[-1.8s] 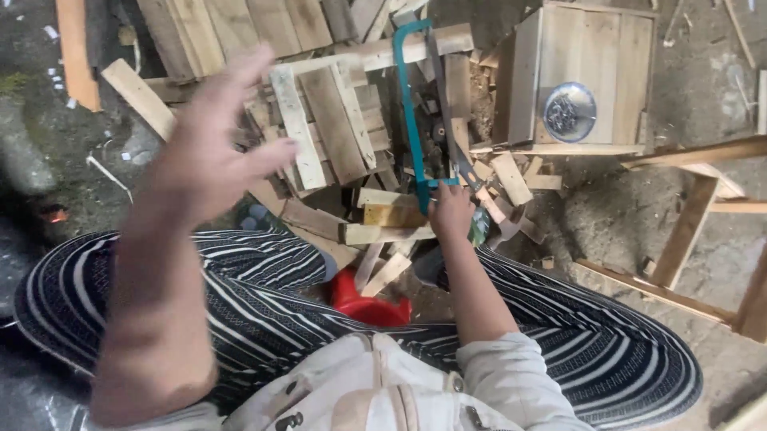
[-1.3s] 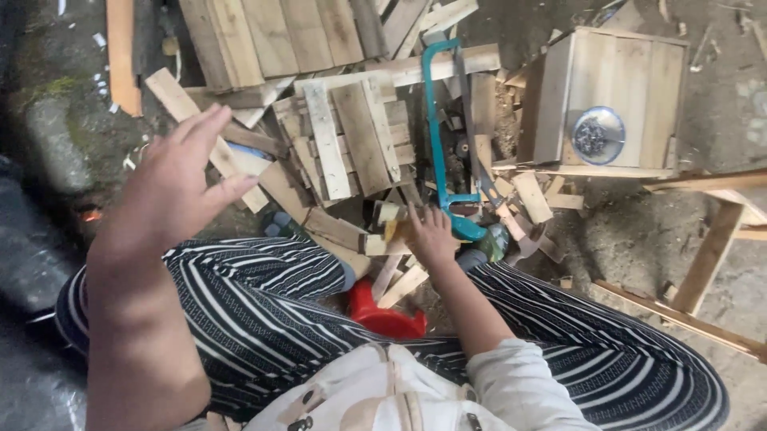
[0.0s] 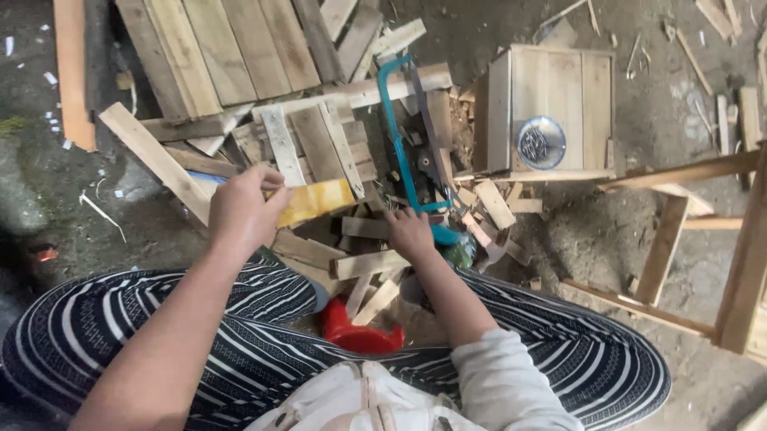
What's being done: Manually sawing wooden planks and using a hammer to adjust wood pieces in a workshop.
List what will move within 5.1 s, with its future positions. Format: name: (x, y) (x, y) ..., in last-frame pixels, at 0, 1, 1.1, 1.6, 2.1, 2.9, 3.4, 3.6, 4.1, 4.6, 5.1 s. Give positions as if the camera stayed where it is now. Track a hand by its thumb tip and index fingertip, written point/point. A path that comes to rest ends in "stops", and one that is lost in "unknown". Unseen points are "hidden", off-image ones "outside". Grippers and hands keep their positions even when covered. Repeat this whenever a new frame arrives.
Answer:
short yellowish wooden slats: (314, 201) (291, 191) (292, 191) (289, 187) (286, 179) (278, 183) (283, 184) (294, 177) (284, 184) (271, 180) (272, 181)
piece of sandpaper: (401, 218) (366, 197) (361, 190) (283, 185) (282, 181) (280, 172) (326, 170) (286, 165) (290, 176) (321, 174) (292, 152)
left hand: (283, 192)/(280, 185) (274, 219)/(268, 175) (273, 217)/(269, 179) (283, 211)/(271, 168) (275, 208)/(267, 175) (267, 205)/(255, 176) (257, 201)/(271, 140) (262, 204)/(266, 150) (276, 209)/(259, 178) (259, 193)/(241, 175) (293, 199)/(260, 180)
right hand: (390, 240)/(391, 216) (395, 186)/(401, 173) (393, 178)/(394, 171) (291, 218)/(298, 178) (303, 198)/(281, 185) (298, 201)/(278, 172) (341, 202)/(325, 177) (297, 195)/(276, 169) (305, 190)/(292, 172) (334, 202)/(317, 181) (292, 183)/(290, 156)

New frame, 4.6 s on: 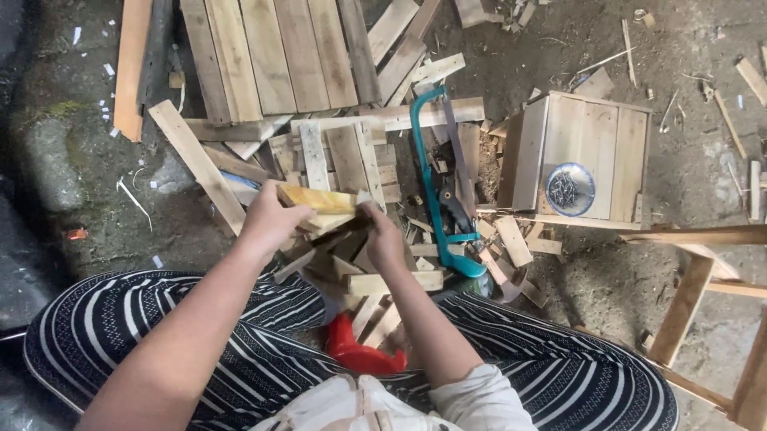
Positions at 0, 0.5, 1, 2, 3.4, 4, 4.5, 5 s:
short yellowish wooden slats: (320, 202) (321, 203) (354, 192) (352, 206) (328, 207) (323, 211) (351, 212) (354, 211)
piece of sandpaper: (363, 200) (345, 179) (335, 188) (322, 208) (358, 203) (348, 199) (337, 208) (334, 203)
left hand: (307, 213)/(291, 192) (337, 223)/(307, 198) (316, 216)/(309, 201) (307, 199)/(308, 198) (304, 211)/(304, 193) (319, 213)/(322, 187) (318, 234)/(317, 190) (323, 238)/(320, 183)
right hand: (371, 228)/(358, 206) (339, 208)/(343, 183) (337, 211)/(333, 190) (337, 240)/(313, 218) (369, 229)/(359, 207) (357, 222)/(348, 199) (345, 224)/(335, 207) (332, 233)/(321, 209)

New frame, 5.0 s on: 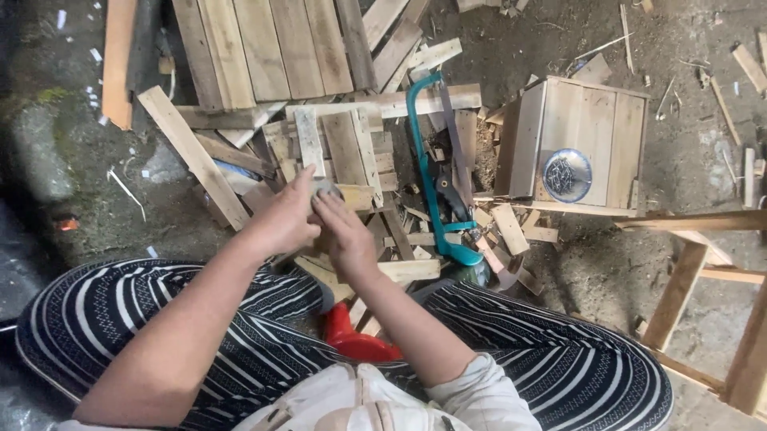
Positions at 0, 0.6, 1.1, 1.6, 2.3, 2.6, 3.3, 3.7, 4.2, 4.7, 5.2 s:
short yellowish wooden slats: (345, 198) (330, 200) (328, 197) (331, 194) (331, 190) (332, 187) (332, 188) (330, 189) (327, 200) (312, 189) (315, 193)
piece of sandpaper: (325, 190) (361, 199) (340, 193) (355, 189) (340, 212) (323, 218) (329, 205) (376, 206) (351, 211) (323, 210) (347, 213)
left hand: (314, 225)/(310, 170) (308, 230)/(300, 173) (313, 224)/(310, 179) (310, 214)/(303, 171) (303, 211)/(296, 174) (307, 206)/(298, 169) (319, 213)/(298, 182) (320, 222)/(302, 175) (314, 214)/(283, 206) (311, 203)/(302, 203) (319, 218)/(306, 209)
right hand: (324, 221)/(311, 197) (369, 224)/(361, 204) (348, 214)/(331, 202) (370, 215)/(356, 193) (341, 235)/(328, 219) (325, 243)/(310, 226) (337, 229)/(327, 208) (384, 230)/(376, 208) (361, 231)/(350, 214) (336, 236)/(323, 213) (348, 232)/(340, 215)

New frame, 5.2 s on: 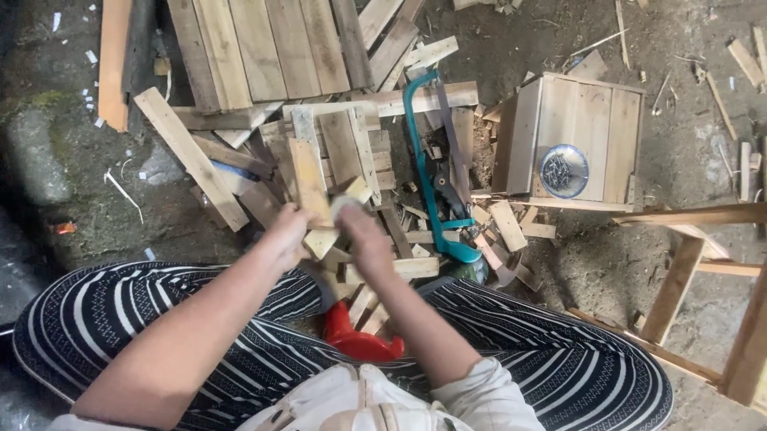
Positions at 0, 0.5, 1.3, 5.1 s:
short yellowish wooden slats: (312, 189) (317, 187) (370, 208) (386, 248)
piece of sandpaper: (344, 208) (341, 206) (440, 175) (478, 244)
left hand: (316, 214)/(303, 206) (315, 224)/(303, 211) (341, 235)/(343, 220) (245, 148)/(247, 139)
right hand: (345, 228)/(336, 211) (347, 227)/(331, 213) (441, 199)/(428, 185) (497, 274)/(483, 251)

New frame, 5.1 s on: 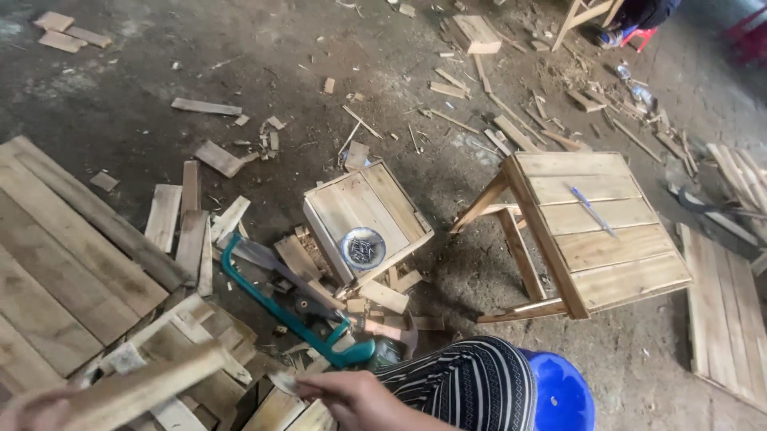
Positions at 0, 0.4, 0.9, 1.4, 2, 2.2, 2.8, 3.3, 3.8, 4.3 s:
piece of sandpaper: (284, 382) (110, 426) (182, 404) (181, 395) (159, 401) (183, 381) (218, 364) (218, 371) (212, 373) (232, 352)
longer brown wooden plank: (144, 385) (154, 406) outside outside outside outside outside outside outside outside
left hand: (71, 409)/(71, 397) (95, 421)/(95, 404) outside/(85, 411) outside/(60, 416) outside/(56, 403) outside/(49, 406) outside/(27, 411) outside/(2, 418) outside outside
right hand: (316, 394)/(292, 384) outside outside (191, 424)/(161, 421) outside (171, 425)/(147, 416) (204, 403)/(178, 388) (192, 410)/(173, 391) (174, 407)/(173, 389) (226, 385)/(204, 367)

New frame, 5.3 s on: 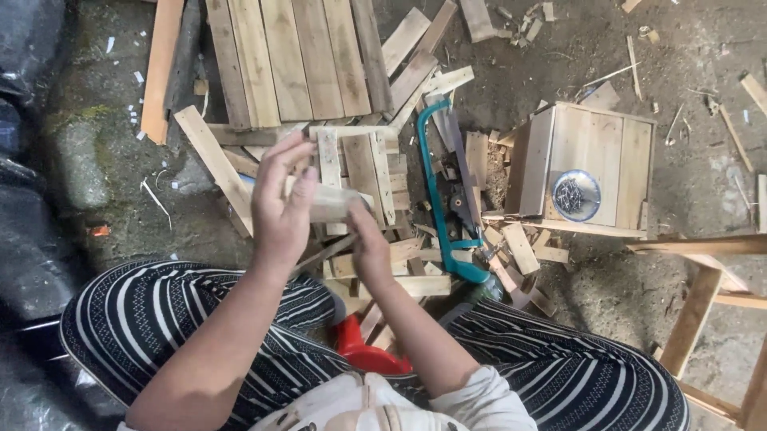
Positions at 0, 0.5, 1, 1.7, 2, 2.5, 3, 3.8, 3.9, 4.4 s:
piece of sandpaper: (356, 204) (364, 208) (376, 209) (362, 268) (372, 278) stops
longer brown wooden plank: (330, 201) (328, 202) (341, 208) (242, 130) (242, 144) (253, 155) (262, 165) (249, 164) (243, 160) (235, 172)
claw hammer with wooden handle: (506, 279) (506, 279) (506, 279) (506, 279) (506, 279) (513, 281) (517, 277) (529, 287) (533, 287) (524, 287)
left hand: (313, 166)/(311, 141) (293, 165)/(282, 136) (332, 189)/(332, 151) (146, 150)/(143, 129) (167, 175)/(167, 156) (197, 201)/(197, 202) (228, 200)/(220, 211) (239, 194)/(243, 220) (236, 195)/(243, 220) (249, 208)/(252, 239)
right hand: (356, 227)/(348, 205) (362, 229)/(355, 204) (368, 225)/(365, 199) (370, 293)/(363, 267) (414, 257)/(417, 245) (497, 262)/(501, 253) (501, 261)/(502, 256) (514, 255)/(513, 262) (518, 263)/(518, 267) (522, 301)/(516, 292)

